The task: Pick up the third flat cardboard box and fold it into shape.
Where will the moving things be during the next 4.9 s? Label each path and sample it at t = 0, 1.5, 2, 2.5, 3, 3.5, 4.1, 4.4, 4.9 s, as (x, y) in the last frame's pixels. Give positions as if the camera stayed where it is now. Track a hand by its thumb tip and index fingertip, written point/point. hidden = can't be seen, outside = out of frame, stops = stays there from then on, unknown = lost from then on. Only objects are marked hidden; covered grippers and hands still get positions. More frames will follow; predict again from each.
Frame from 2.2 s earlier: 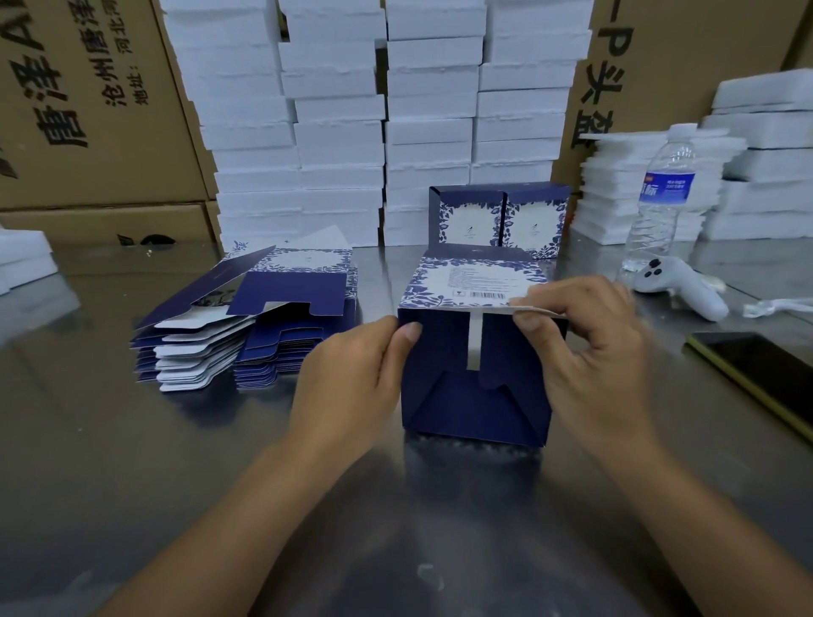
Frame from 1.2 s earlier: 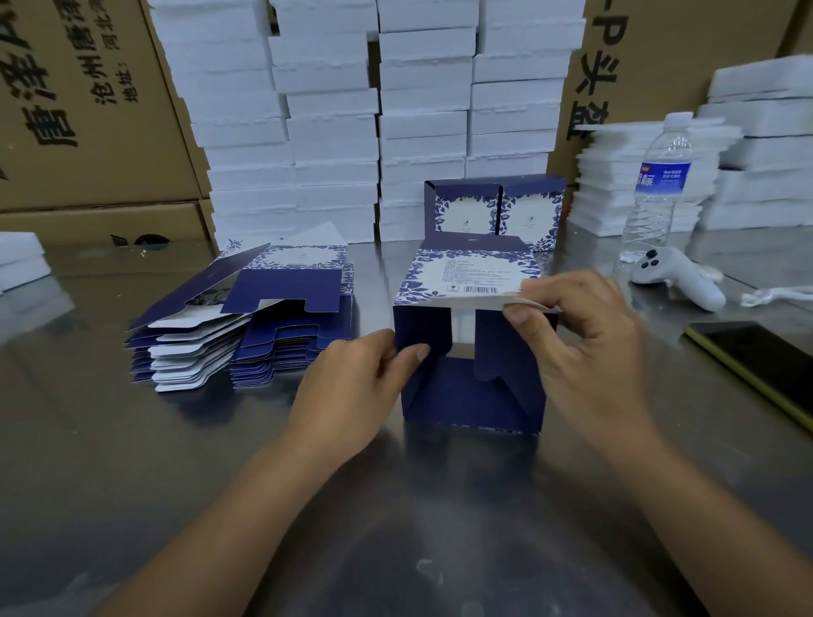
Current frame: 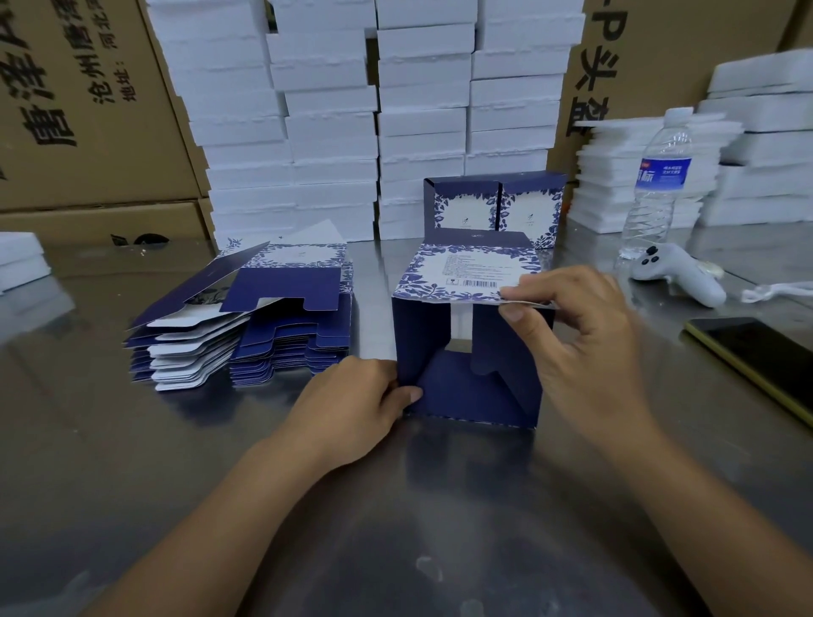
left hand: (419, 380)/(396, 401) (434, 339)/(426, 274) (421, 312)/(420, 306) (441, 319)/(439, 318) (440, 317)/(441, 318) (432, 312)/(424, 316) (415, 310)/(417, 315) (405, 307)/(409, 297) (399, 301)/(405, 303)
right hand: (505, 298)/(502, 288) (501, 305)/(494, 283) (479, 315)/(477, 294) (469, 306)/(472, 316) (480, 310)/(484, 312) (492, 302)/(488, 295) (500, 303)/(493, 291) (506, 294)/(499, 297) (515, 292)/(503, 277)

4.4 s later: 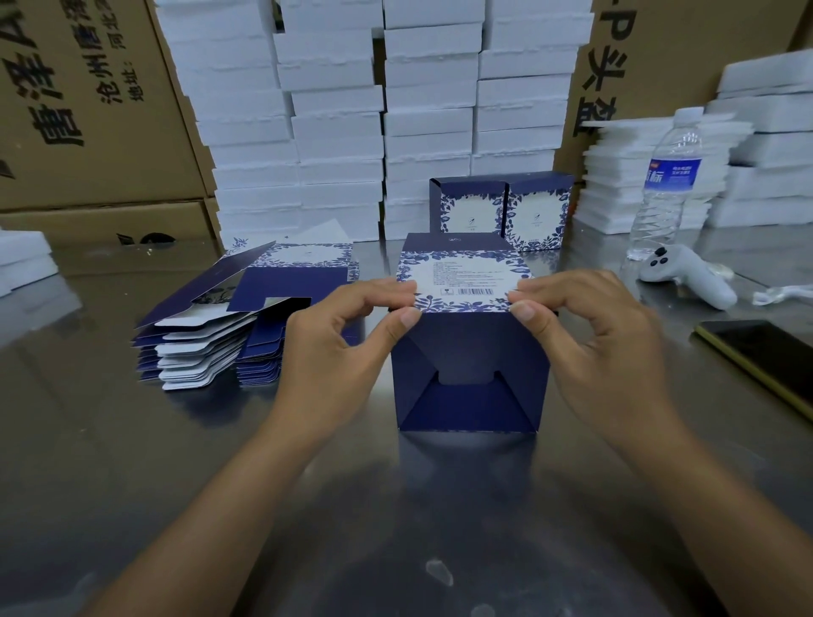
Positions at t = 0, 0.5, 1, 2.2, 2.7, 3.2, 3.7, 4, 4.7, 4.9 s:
navy floral cardboard box: (466, 332) (466, 327) (463, 326) (453, 335) (424, 322) (433, 298) (538, 218) (512, 213) (485, 264) (477, 274)
left hand: (415, 308)/(419, 297) (409, 302)/(415, 304) (424, 324)/(411, 284) (383, 290)/(384, 244) (324, 269)/(354, 250) (326, 297)/(377, 295) (361, 262)/(333, 222) (511, 371)/(421, 236) (423, 324)/(367, 259) (430, 335)/(381, 258)
right hand: (517, 296)/(510, 298) (526, 293)/(514, 278) (509, 307)/(506, 280) (530, 294)/(529, 271) (510, 304)/(513, 295) (531, 293)/(502, 308) (523, 282)/(533, 277) (478, 323)/(495, 332) (466, 355)/(443, 345) (469, 330)/(455, 308)

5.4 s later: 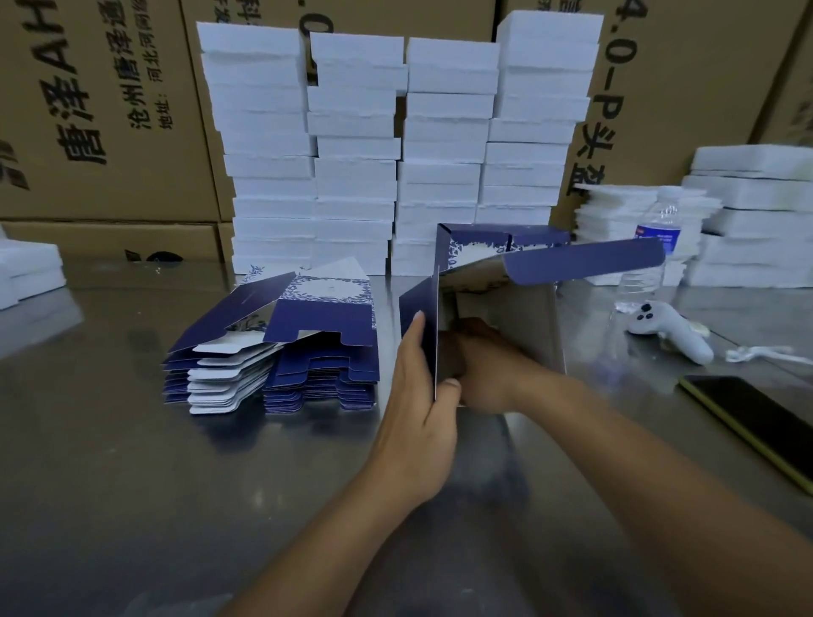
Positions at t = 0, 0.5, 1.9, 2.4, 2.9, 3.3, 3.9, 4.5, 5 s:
navy floral cardboard box: (485, 328) (488, 324) (493, 370) (499, 381) (500, 388) (497, 386) (493, 395) (496, 400) (478, 396)
left hand: (451, 378)/(430, 304) (444, 360)/(436, 304) (428, 328)/(444, 294) (454, 327)/(462, 343) (460, 336)/(470, 361) (426, 320)/(435, 353) (408, 322)/(427, 342) (440, 321)/(443, 328) (417, 331)/(422, 289)
right hand: (438, 380)/(429, 346) (432, 375)/(428, 363) (535, 349)/(501, 362) (477, 348)/(474, 355) (476, 342)/(483, 368) (486, 357)/(495, 392) (509, 365)/(516, 414) (585, 335)/(567, 339) (542, 344)/(560, 372)

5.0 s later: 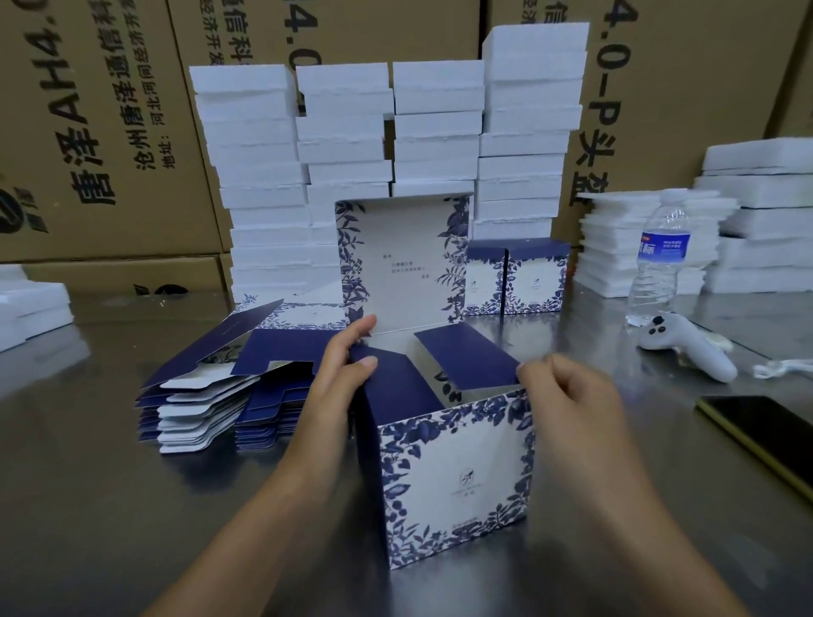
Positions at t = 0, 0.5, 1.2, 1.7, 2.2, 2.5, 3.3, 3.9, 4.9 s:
navy floral cardboard box: (445, 433) (424, 434) (434, 435) (440, 432) (445, 433) (450, 438) (465, 444) (468, 451) (473, 463)
left hand: (377, 361)/(385, 315) (370, 351)/(385, 312) (364, 368)/(381, 329) (370, 368)/(389, 327) (377, 368)/(394, 326) (375, 372)/(399, 328) (381, 357)/(378, 315) (386, 354)/(399, 358) (443, 347)/(424, 356)
right hand: (514, 371)/(539, 402) (502, 387)/(539, 413) (479, 362)/(506, 392) (469, 347)/(504, 374) (473, 340)/(504, 344) (472, 335)/(500, 342) (498, 332)/(495, 354) (468, 340)/(448, 331) (452, 348)/(446, 366)

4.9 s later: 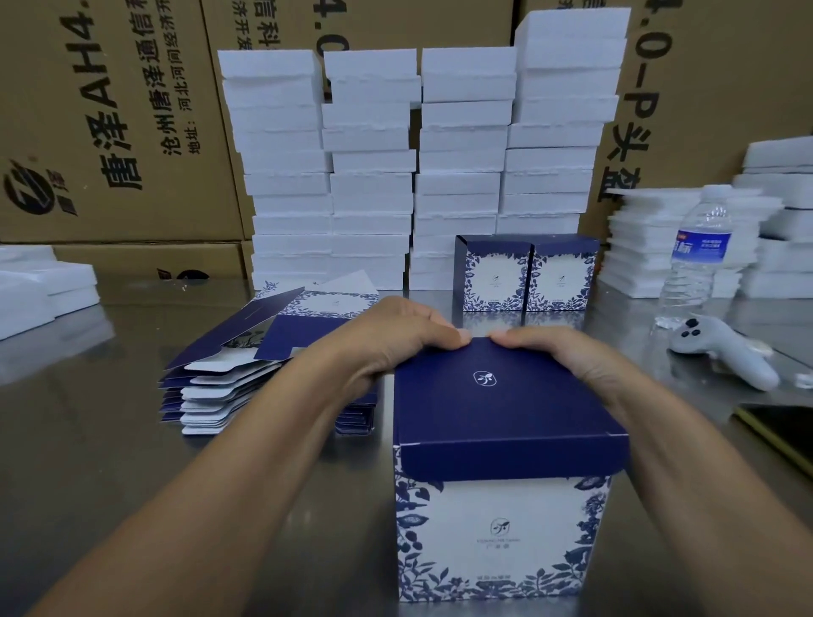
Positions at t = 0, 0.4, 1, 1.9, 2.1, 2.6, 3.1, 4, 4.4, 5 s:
navy floral cardboard box: (502, 461) (503, 463) (503, 465) (508, 470) (498, 461) (491, 445) (470, 411) (454, 401) (452, 397) (451, 394)
left hand: (472, 339)/(454, 348) (449, 331)/(427, 354) (422, 332)/(405, 375) (407, 332)/(407, 363) (426, 348)/(425, 346) (483, 397)/(471, 376) (448, 370)/(454, 359) (436, 356)/(444, 355) (423, 360)/(427, 340) (408, 352)/(408, 336)
right hand: (482, 341)/(475, 360) (483, 338)/(481, 361) (486, 337)/(479, 356) (508, 319)/(513, 335) (511, 318)/(515, 337) (548, 314)/(546, 339) (560, 312)/(541, 333) (470, 345)/(467, 359) (486, 349)/(473, 339) (503, 339)/(484, 336)

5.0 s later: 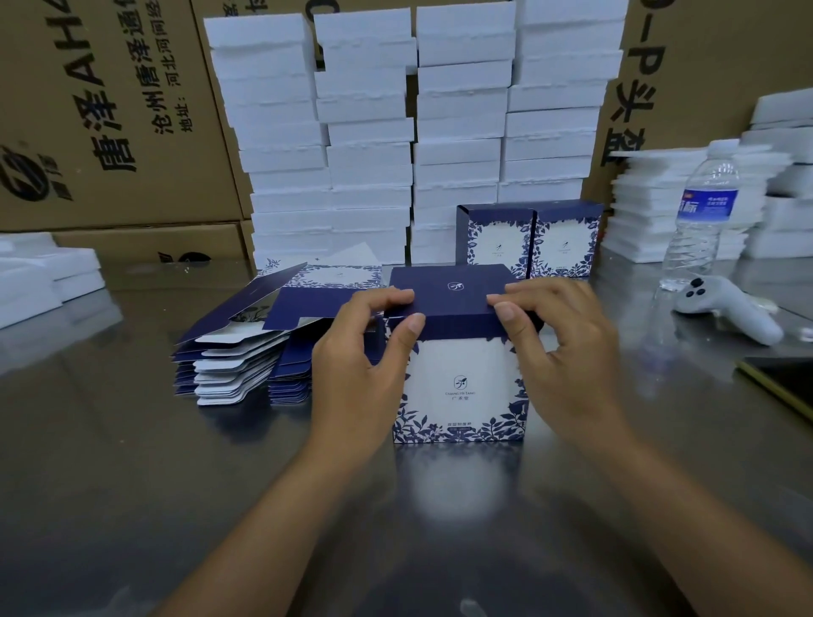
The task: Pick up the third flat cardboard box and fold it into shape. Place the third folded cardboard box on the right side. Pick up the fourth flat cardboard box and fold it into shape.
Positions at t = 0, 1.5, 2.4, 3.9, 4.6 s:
navy floral cardboard box: (459, 352) (483, 343) hidden (400, 214) (400, 214)
flat navy floral cardboard box: (299, 293) (299, 293) (299, 293) hidden (508, 309)
left hand: (415, 313)/(415, 297) (438, 334)/(443, 293) unknown
right hand: (509, 296)/(490, 295) (480, 323)/(496, 291) unknown

